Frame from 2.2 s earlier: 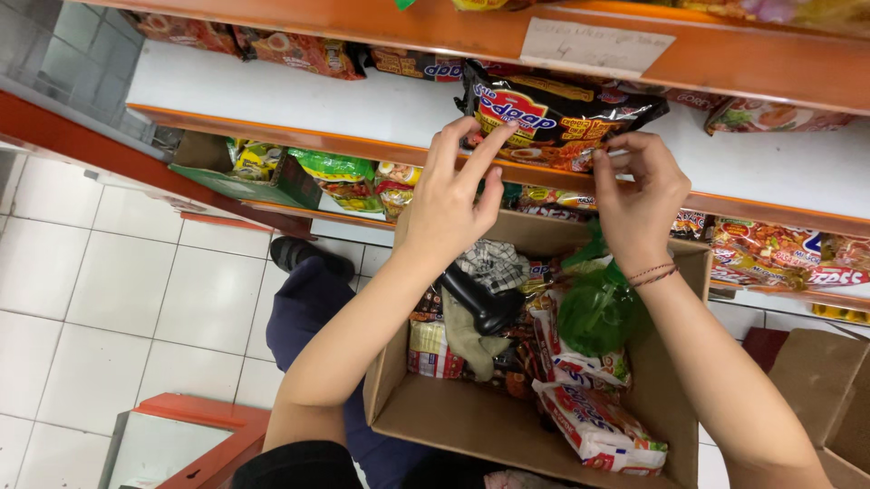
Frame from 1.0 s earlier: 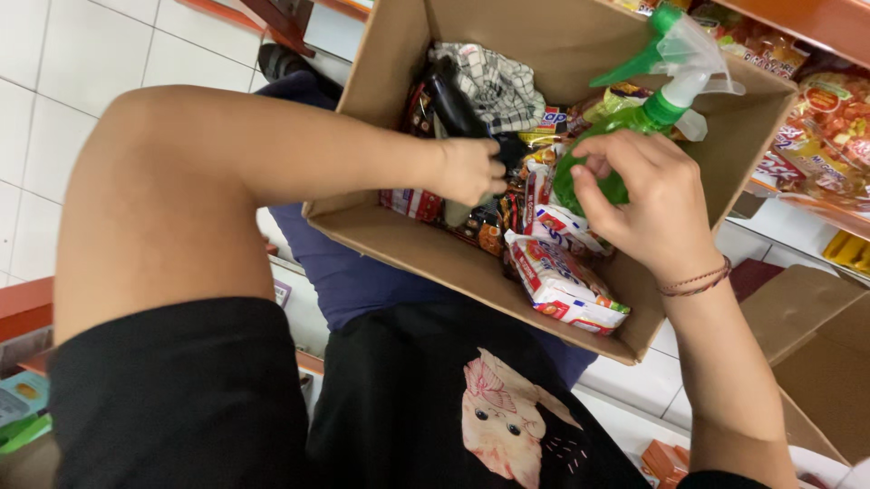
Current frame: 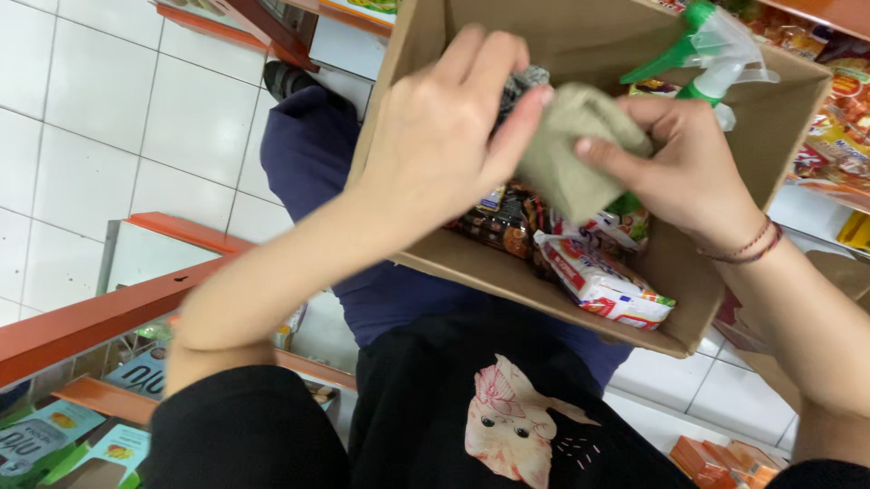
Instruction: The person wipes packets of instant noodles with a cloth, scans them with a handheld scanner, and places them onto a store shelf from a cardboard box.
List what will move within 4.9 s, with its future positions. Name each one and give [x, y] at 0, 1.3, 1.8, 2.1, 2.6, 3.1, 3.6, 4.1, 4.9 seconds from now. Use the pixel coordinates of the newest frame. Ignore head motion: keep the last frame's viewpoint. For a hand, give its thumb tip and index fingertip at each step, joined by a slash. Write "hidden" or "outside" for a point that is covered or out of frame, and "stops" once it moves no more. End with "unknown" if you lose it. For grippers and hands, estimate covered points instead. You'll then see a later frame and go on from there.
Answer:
olive green cloth: [578, 149] [391, 122] [474, 106] [521, 118] outside [541, 41] [548, 69] [614, 51] [661, 187]
white and red Mie Sedaap noodle packet: hidden [477, 190] [579, 256] [680, 191] [645, 155] [614, 159] [618, 156] [650, 150] [730, 91]
left hand: [541, 94]/[513, 73] [407, 162]/[386, 101] [466, 158]/[501, 161] [560, 213]/[586, 85] [600, 77]/outside [603, 78]/outside [600, 96]/[591, 16] [653, 148]/outside [672, 226]/[755, 204]
right hand: [582, 149]/[579, 132] [475, 206]/[461, 165] [618, 263]/[604, 259] [788, 102]/outside [655, 170]/[688, 90] [643, 157]/[635, 115] [671, 138]/[643, 103] [723, 140]/[673, 111] outside/[824, 52]

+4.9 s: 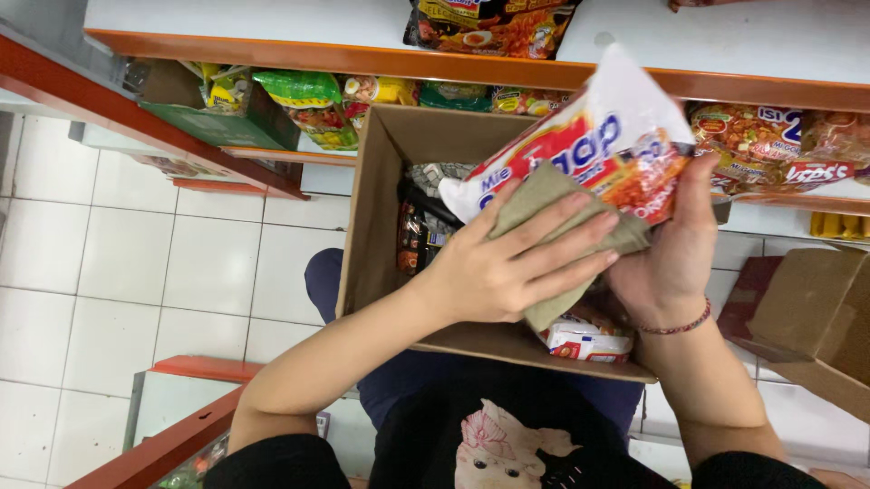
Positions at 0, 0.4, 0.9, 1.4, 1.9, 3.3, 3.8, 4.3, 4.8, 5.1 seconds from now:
olive green cloth: [564, 238] [478, 196] [504, 208] [513, 204] [532, 164] [493, 252] [488, 257] hidden hidden hidden
checkered cloth: [435, 181] [435, 181] [435, 181] [435, 181] [435, 181] [435, 181] [439, 187] [592, 230] [734, 274] [707, 272]
white and red Mie Sedaap noodle packet: [591, 156] [701, 128] [594, 162] [594, 198] [595, 229] [693, 220] [691, 222] [676, 217] [587, 132] [638, 137]
left hand: [571, 270]/[615, 244] [496, 232]/[495, 177] [547, 256]/[529, 185] [563, 283]/[538, 185] [571, 251]/[564, 154] [492, 257]/[492, 232] [469, 201]/[466, 198] [549, 266]/[567, 246] [629, 300]/[626, 225] [585, 309]/[648, 276]
right hand: [713, 159]/[639, 122] [821, 157]/[761, 110] [650, 165]/[610, 132] [662, 184]/[577, 144] [661, 235]/[585, 184] [775, 234]/[667, 165] [760, 239]/[705, 185] [719, 241]/[681, 197] [695, 214]/[646, 169] [651, 222]/[600, 172]

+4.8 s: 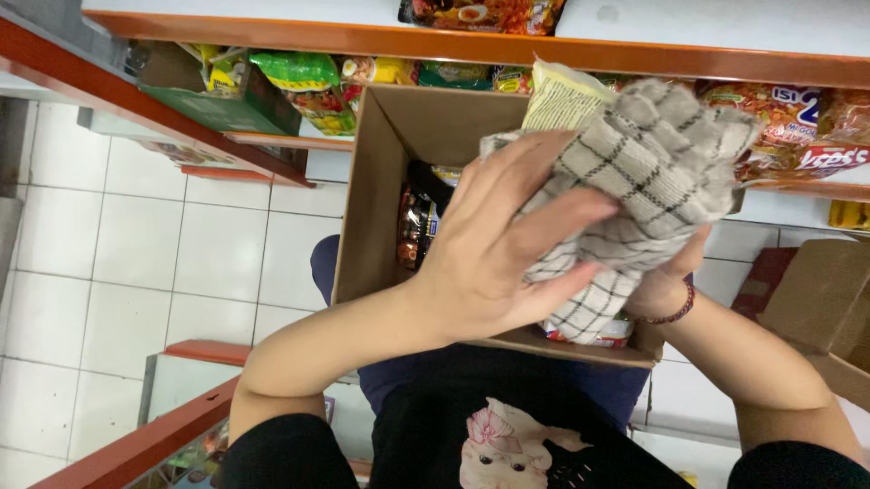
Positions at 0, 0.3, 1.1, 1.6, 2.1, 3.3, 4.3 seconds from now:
checkered cloth: hidden hidden [595, 193] [526, 87] [551, 153] [532, 136] hidden
white and red Mie Sedaap noodle packet: [571, 109] [620, 112] [604, 102] [549, 240] [755, 124] [582, 245] [601, 217]
left hand: [601, 271]/[591, 191] [550, 276]/[605, 236] [562, 260]/[571, 244] [539, 214]/[538, 145] [518, 216]/[533, 175] [551, 199]/[580, 176] unknown
right hand: [678, 191]/[631, 147] [632, 198]/[584, 150] [684, 127]/[593, 122] [600, 201]/[544, 155] outside/[811, 31] [672, 205]/[578, 157] [651, 277]/[599, 160]

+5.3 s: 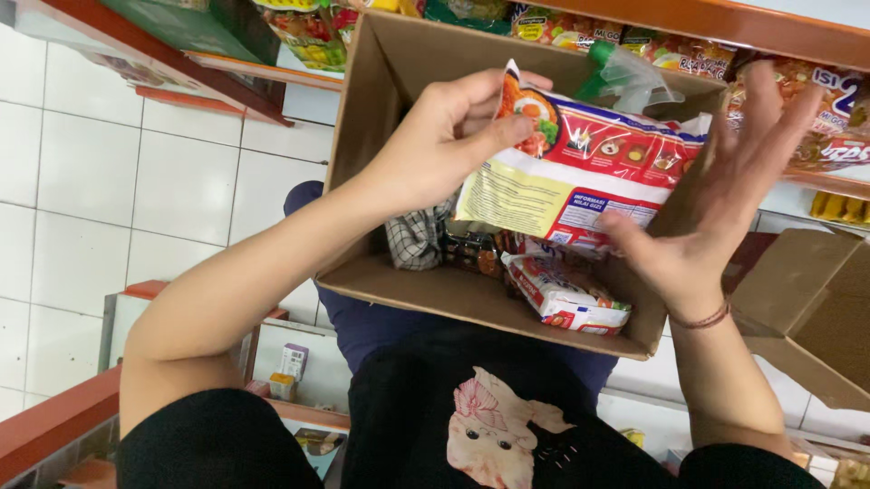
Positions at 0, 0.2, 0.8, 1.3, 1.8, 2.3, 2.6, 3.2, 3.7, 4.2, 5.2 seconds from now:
black handheld barcode scanner: hidden hidden [455, 156] [464, 160] [578, 188] [581, 253] [547, 184] [417, 153] [482, 135] stops
white and red Mie Sedaap noodle packet: [578, 166] [578, 159] [647, 96] [685, 92] [744, 90] [712, 100] [743, 101] [651, 101] [625, 88] [645, 135] outside
left hand: [528, 126]/[550, 89] [496, 63]/[544, 64] [433, 154]/[448, 143] [439, 183]/[450, 155] [547, 254]/[559, 194] [535, 282]/[554, 226] [507, 227]/[513, 163] [450, 166]/[451, 149] [588, 207]/[574, 104] [552, 167]/[546, 77] [640, 58]/outside
right hand: [589, 221]/[760, 91] [648, 189]/[672, 104] [670, 148]/[713, 117] [733, 142]/[745, 106] [795, 157]/[762, 101] [783, 148]/[740, 95] [783, 150]/[796, 114] [670, 167]/[731, 124] [651, 250]/[653, 137] [640, 177]/[684, 133] outside

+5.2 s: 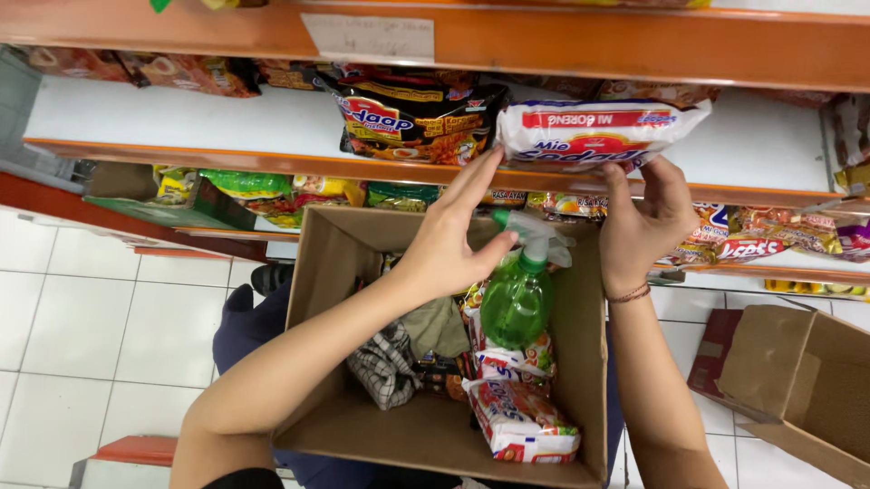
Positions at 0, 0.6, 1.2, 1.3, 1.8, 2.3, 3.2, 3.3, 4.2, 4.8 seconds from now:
white and red Mie Sedaap noodle packet: [598, 136] [571, 137] [569, 128] stops
white and red Mie Sedaap noodle packet: [511, 357] [511, 357] [511, 357] [511, 357] [511, 357] [523, 352] [481, 354] [480, 352] [514, 272] [640, 131]
green spray bottle: [517, 299] [517, 299] [517, 299] [517, 299] [517, 299] [517, 299] [521, 299] [516, 298] [564, 258] [564, 258]
left hand: [510, 235]/[499, 147] [504, 232]/[500, 146] [496, 221]/[504, 173] [495, 220]/[504, 179] [478, 328]/[463, 319] [488, 351]/[487, 342] [456, 326]/[461, 326] [449, 322]/[454, 322] [453, 307]/[430, 243] [537, 151]/[539, 111]
right hand: [611, 167]/[644, 155] [604, 171]/[631, 145] [597, 176]/[629, 149] [599, 175]/[630, 150] [557, 304]/[564, 293] [524, 328]/[524, 317] [518, 324]/[510, 298] [516, 324]/[504, 285] [555, 295]/[559, 259] [652, 159]/[685, 137]

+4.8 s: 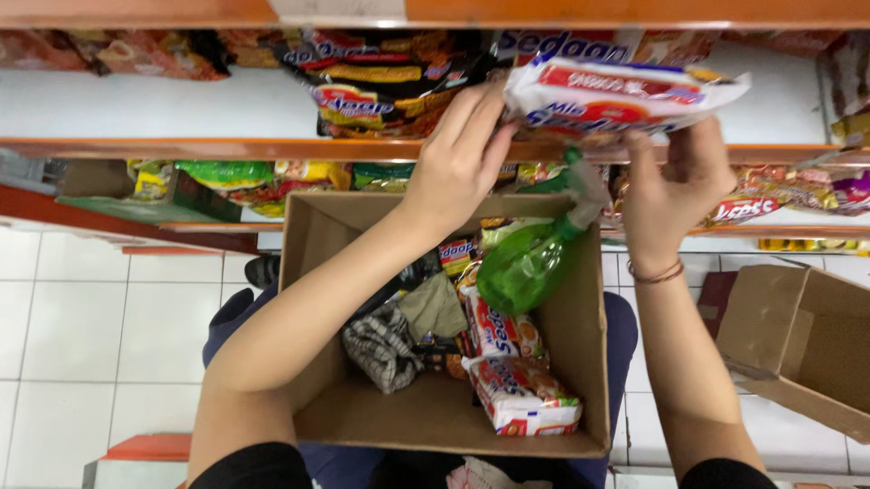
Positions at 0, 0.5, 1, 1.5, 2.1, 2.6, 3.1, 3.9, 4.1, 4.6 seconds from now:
white and red Mie Sedaap noodle packet: [618, 98] [595, 94] [588, 87] [572, 87] [555, 95] [558, 94] hidden hidden hidden hidden
white and red Mie Sedaap noodle packet: [525, 395] [525, 395] [525, 395] [525, 395] [525, 395] [525, 395] [525, 395] [533, 360] [594, 324] [558, 314]
left hand: [513, 127]/[510, 84] [503, 122]/[495, 84] [501, 119]/[492, 83] [490, 115]/[500, 66] [501, 125]/[495, 78] [498, 130]/[496, 78] [538, 273]/[522, 255] [489, 358]/[523, 337] [503, 319]/[525, 289] [434, 322]/[432, 287]
right hand: [631, 126]/[664, 101] [608, 131]/[646, 91] [608, 118]/[639, 83] [590, 115]/[623, 84] [581, 112]/[628, 89] [577, 123]/[625, 91] [603, 276]/[618, 255] [612, 323]/[557, 272] [678, 357]/[563, 245] [585, 283]/[529, 243]

